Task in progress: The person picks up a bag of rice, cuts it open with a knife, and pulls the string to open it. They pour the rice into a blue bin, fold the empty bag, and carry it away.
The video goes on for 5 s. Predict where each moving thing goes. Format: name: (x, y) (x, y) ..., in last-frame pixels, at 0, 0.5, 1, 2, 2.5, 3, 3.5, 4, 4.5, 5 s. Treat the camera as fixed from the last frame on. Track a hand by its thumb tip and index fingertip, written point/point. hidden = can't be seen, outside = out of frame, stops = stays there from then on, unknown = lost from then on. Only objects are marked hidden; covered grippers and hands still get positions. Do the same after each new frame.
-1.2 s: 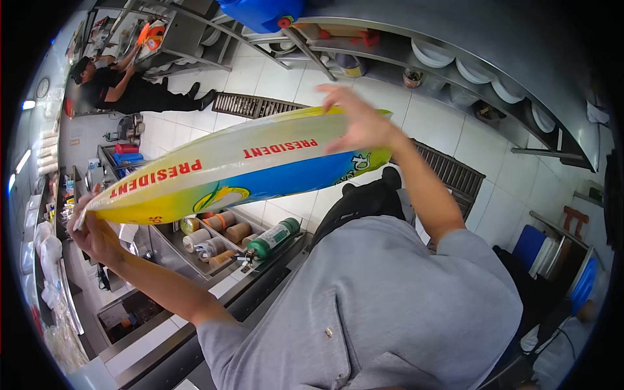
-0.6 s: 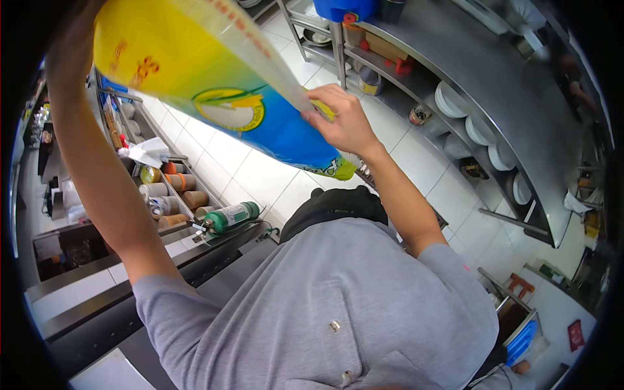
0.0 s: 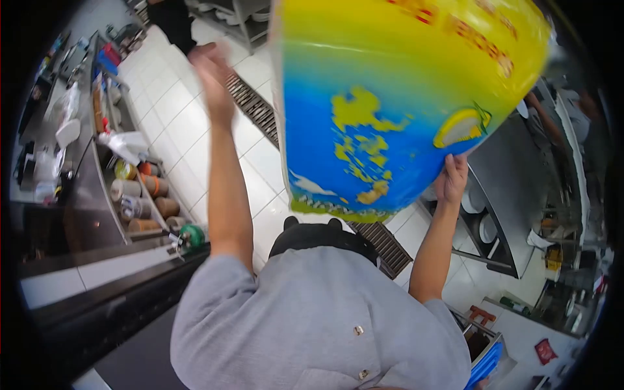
yellow and blue rice bag: (390, 102) (426, 143) (436, 150) (409, 157) (394, 167) (403, 187) (428, 210) (431, 257) (416, 210) (372, 199)
left hand: (220, 56)/(224, 46) (351, 140)/(363, 134) (400, 112)/(405, 97) (338, 142)/(342, 135) (366, 172)/(365, 169) (334, 228)/(333, 196) (329, 209)/(333, 206) (311, 207)/(314, 200) (370, 253)/(372, 255) (348, 213)/(349, 223)
right hand: (446, 156)/(448, 142) (455, 191)/(458, 177) (451, 198)/(452, 185) (430, 186)/(431, 178) (476, 177)/(505, 145) (533, 177)/(536, 168) (518, 216)/(526, 212) (476, 304)/(477, 301) (476, 152)/(492, 127) (419, 246)/(407, 238)

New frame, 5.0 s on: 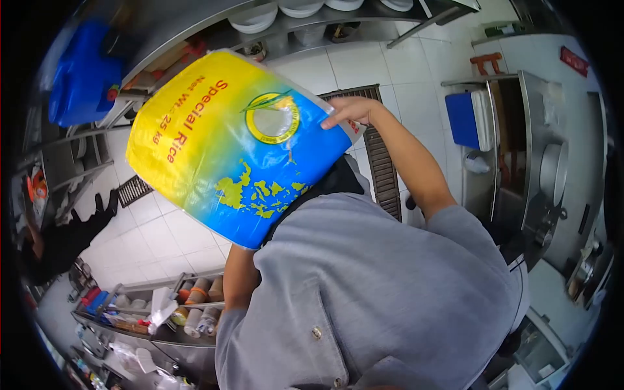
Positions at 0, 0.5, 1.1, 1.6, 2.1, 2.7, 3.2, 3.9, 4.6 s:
yellow and blue rice bag: (244, 146) (280, 133) (366, 178) (455, 123) (510, 100) (485, 63) (488, 44) outside outside
left hand: (252, 175)/(268, 170) (200, 191)/(215, 175) (296, 221)/(305, 193) (438, 98)/(431, 96) (495, 54)/(490, 55) (481, 30)/(475, 24) (479, 21)/(473, 15) outside unknown
right hand: (324, 122)/(314, 120) (376, 162)/(368, 145) (411, 223)/(407, 205) (469, 153)/(465, 148) (539, 127)/(527, 108) unknown

